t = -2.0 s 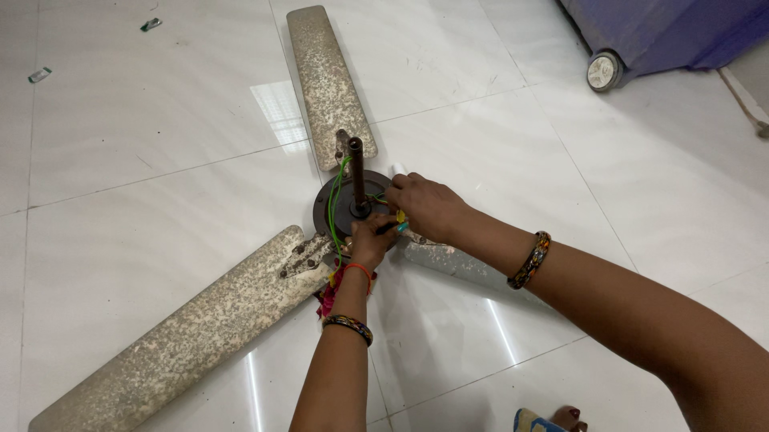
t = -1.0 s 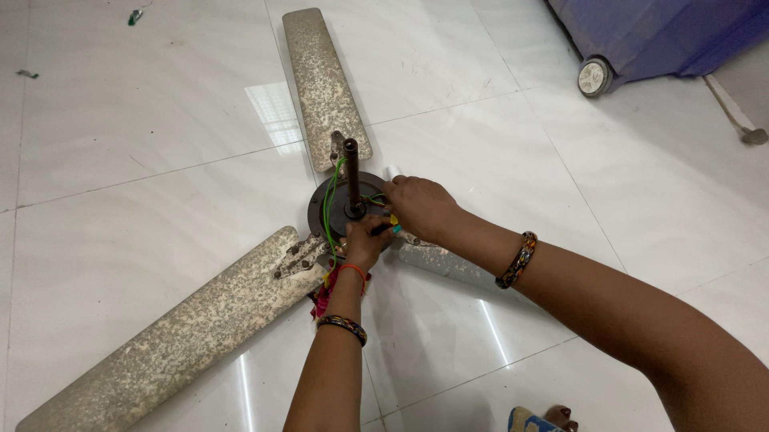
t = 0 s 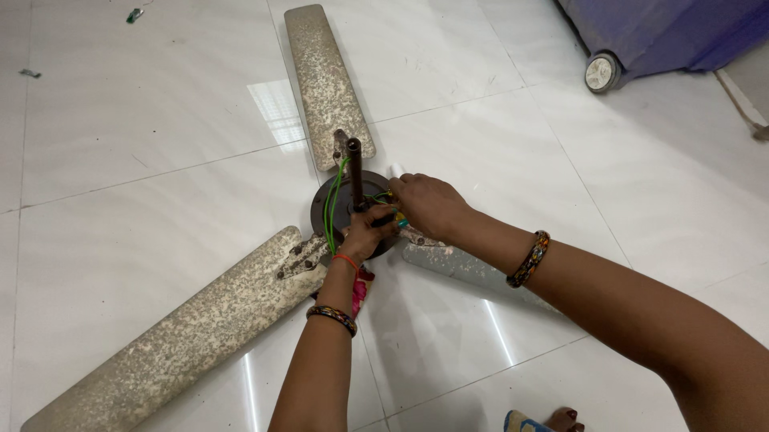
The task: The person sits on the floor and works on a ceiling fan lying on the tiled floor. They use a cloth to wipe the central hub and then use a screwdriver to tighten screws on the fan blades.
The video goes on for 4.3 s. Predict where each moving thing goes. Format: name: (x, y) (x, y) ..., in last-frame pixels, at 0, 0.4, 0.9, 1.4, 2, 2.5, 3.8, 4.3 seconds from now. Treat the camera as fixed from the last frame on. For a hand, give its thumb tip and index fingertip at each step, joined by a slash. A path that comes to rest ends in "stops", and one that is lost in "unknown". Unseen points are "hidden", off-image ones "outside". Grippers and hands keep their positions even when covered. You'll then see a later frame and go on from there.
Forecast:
yellow-handled screwdriver: (399, 214) (398, 213) (398, 214) (397, 216) (396, 218) (395, 219) (411, 201) (412, 200)
left hand: (397, 228)/(397, 213) (397, 226)/(396, 214) (399, 226)/(398, 216) (402, 228)/(398, 218) (401, 229)/(400, 219) (398, 230)/(398, 218) (388, 248)/(392, 235) (400, 301)/(403, 285)
right hand: (407, 214)/(403, 197) (402, 211)/(396, 192) (401, 213)/(401, 193) (411, 223)/(396, 199) (400, 227)/(391, 209) (408, 221)/(399, 196) (426, 198)/(406, 191) (422, 193)/(415, 187)

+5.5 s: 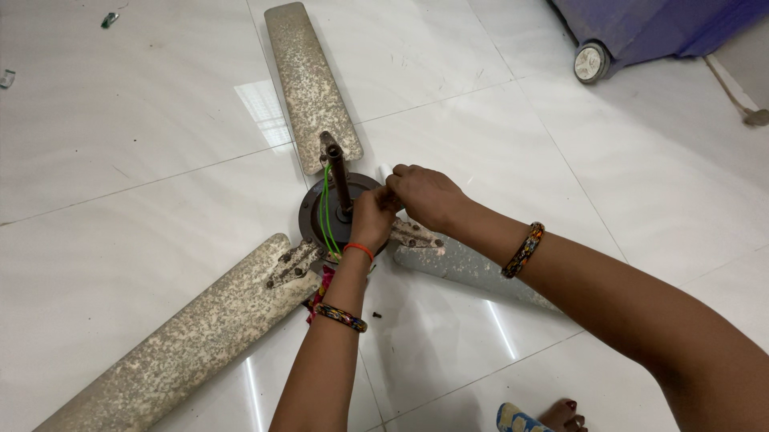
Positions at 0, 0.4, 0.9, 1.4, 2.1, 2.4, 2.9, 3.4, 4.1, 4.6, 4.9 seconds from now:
yellow-handled screwdriver: (395, 196) (395, 197) (397, 199) (398, 202) (391, 200) (397, 202) (396, 209) (407, 217) (398, 211) stops
left hand: (395, 203)/(403, 193) (393, 204)/(401, 196) (395, 204)/(402, 195) (399, 213)/(411, 199) (394, 215)/(396, 214) (394, 215)/(402, 208) (392, 223)/(401, 196) (374, 263)/(378, 230) (363, 265)/(378, 227) stops
right hand: (412, 200)/(399, 192) (413, 202)/(401, 194) (417, 213)/(416, 196) (407, 212)/(421, 213) (403, 212)/(398, 196) (401, 209)/(421, 211) (404, 211)/(411, 214) (407, 224)/(418, 226) (415, 215)/(423, 214) (421, 218)/(416, 217) (407, 215)/(407, 212)

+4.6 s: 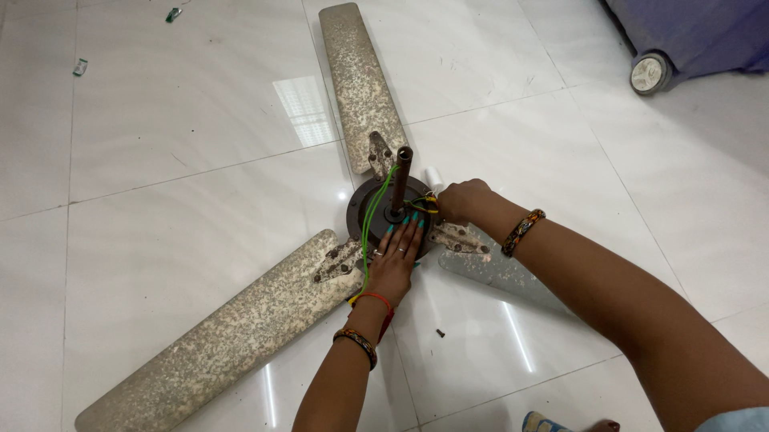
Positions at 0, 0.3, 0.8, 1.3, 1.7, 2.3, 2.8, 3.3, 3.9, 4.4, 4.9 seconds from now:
yellow-handled screwdriver: (440, 209) (435, 208) (448, 215) (405, 196) (383, 230) (381, 231) (374, 227) (364, 217) (361, 222) (374, 222) (380, 231)
left hand: (402, 263)/(419, 226) (402, 261)/(419, 226) (408, 272)/(419, 232) (357, 243)/(369, 221) (375, 245)/(382, 227) (369, 240)/(381, 227) (366, 241)/(381, 208) (362, 240)/(366, 233) (363, 244)/(366, 236) (368, 241)/(372, 233) (367, 251)/(358, 244)
right hand: (461, 220)/(455, 218) (447, 216)/(447, 213) (455, 220)/(451, 211) (407, 206)/(404, 191) (379, 239)/(377, 227) (386, 239)/(376, 223) (391, 250)/(394, 224) (396, 264)/(383, 220) (378, 256)/(374, 212) stops

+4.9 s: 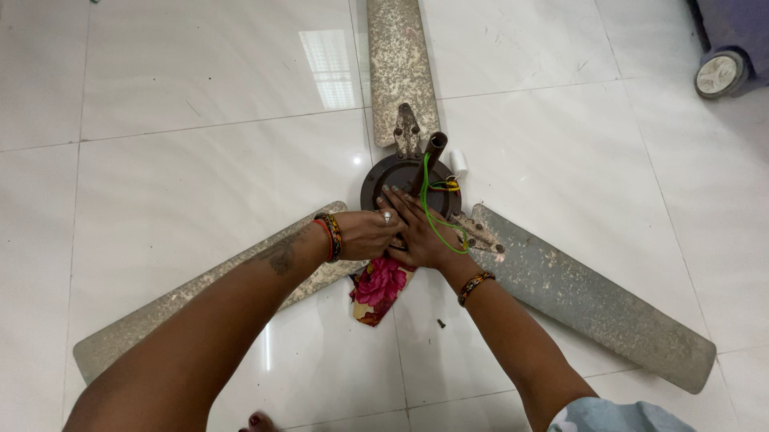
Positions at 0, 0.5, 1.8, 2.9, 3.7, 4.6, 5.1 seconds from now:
yellow-handled screwdriver: (387, 221) (374, 209) (373, 202) (361, 203) (371, 196) stops
left hand: (370, 241)/(360, 232) (353, 236)/(343, 229) (370, 231)/(363, 221) (373, 232)/(373, 220) (374, 229)/(364, 224) (382, 225)/(376, 215) (380, 228)/(370, 218)

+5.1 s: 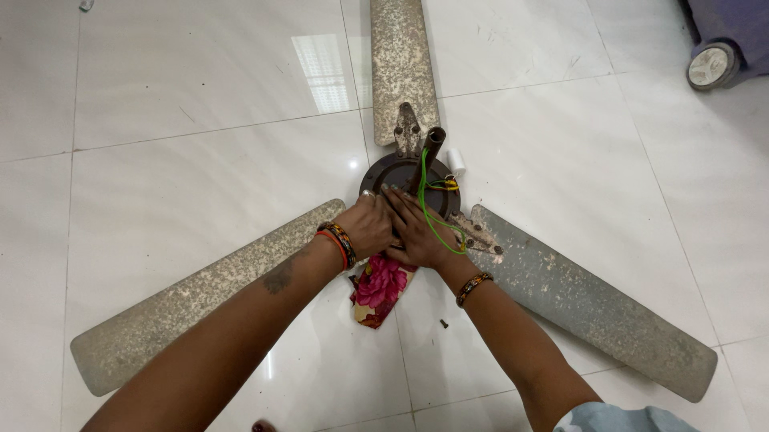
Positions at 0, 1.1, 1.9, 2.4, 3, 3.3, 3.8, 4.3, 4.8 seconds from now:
left hand: (379, 230)/(368, 220) (369, 231)/(361, 224) (379, 234)/(373, 224) (396, 228)/(397, 210) (387, 230)/(385, 213) (381, 231)/(377, 220) (381, 241)/(373, 236) (382, 226)/(376, 215) (377, 219)/(386, 200)

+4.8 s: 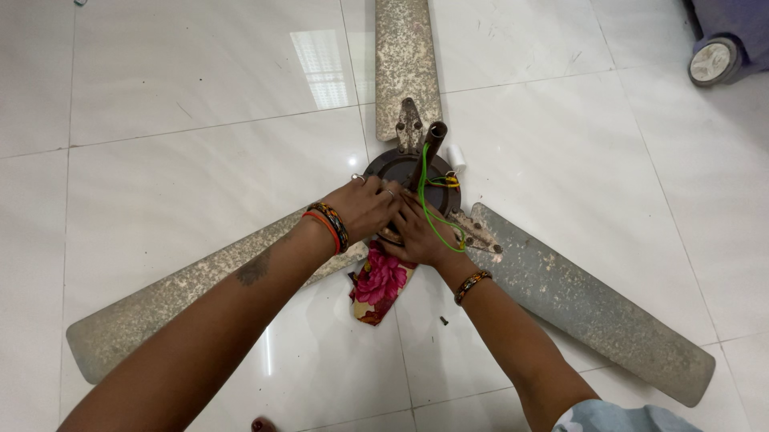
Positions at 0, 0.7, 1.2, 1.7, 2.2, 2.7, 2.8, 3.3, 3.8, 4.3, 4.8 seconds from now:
yellow-handled screwdriver: (362, 186) (367, 188) (356, 182) (357, 185) (359, 183) (356, 183) (350, 194) (299, 226) (307, 229) stops
left hand: (378, 217)/(387, 197) (383, 218)/(382, 208) (371, 215)/(368, 206) (380, 217)/(385, 200) (378, 215)/(380, 201) (373, 218)/(370, 204) (367, 224)/(361, 212) (332, 239)/(343, 218) (374, 242)/(384, 222) (375, 237)/(376, 222) (373, 225)/(367, 221)

